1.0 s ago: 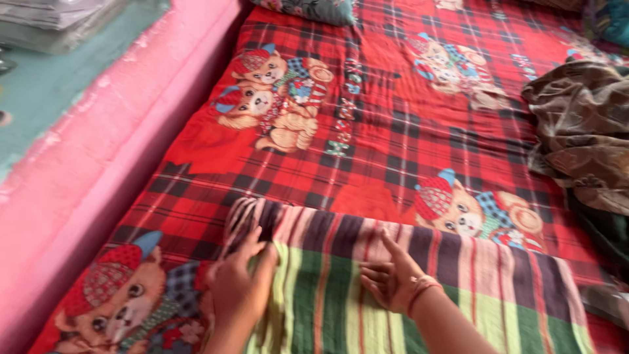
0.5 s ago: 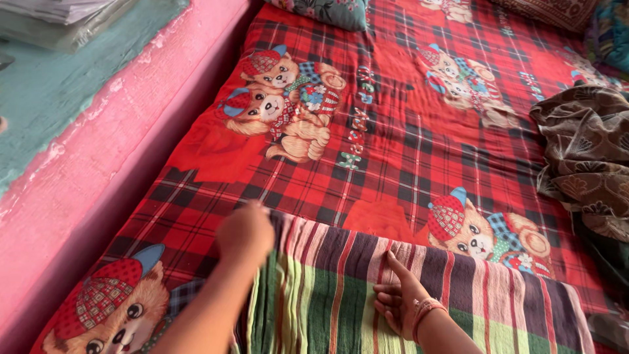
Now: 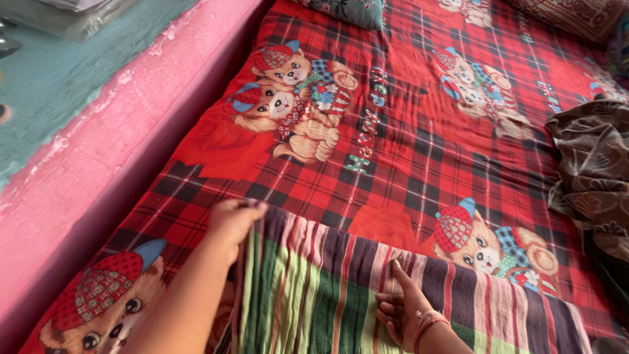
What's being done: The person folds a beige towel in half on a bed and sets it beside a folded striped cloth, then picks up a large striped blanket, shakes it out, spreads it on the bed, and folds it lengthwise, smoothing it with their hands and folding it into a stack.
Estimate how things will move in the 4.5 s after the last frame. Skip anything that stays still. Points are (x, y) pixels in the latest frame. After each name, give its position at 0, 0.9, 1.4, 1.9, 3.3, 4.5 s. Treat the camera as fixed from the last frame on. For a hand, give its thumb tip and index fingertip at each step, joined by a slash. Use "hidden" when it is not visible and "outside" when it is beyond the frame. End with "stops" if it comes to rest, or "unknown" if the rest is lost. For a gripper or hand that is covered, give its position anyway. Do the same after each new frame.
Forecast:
green, pink and purple striped blanket: (398, 329) (400, 346) outside outside outside outside
left hand: (260, 208)/(256, 207) (240, 286)/(210, 287) (229, 313)/(201, 300) outside outside outside
right hand: (397, 261)/(384, 299) (398, 254)/(386, 289) (397, 254)/(386, 289) (405, 273)/(389, 285) outside outside

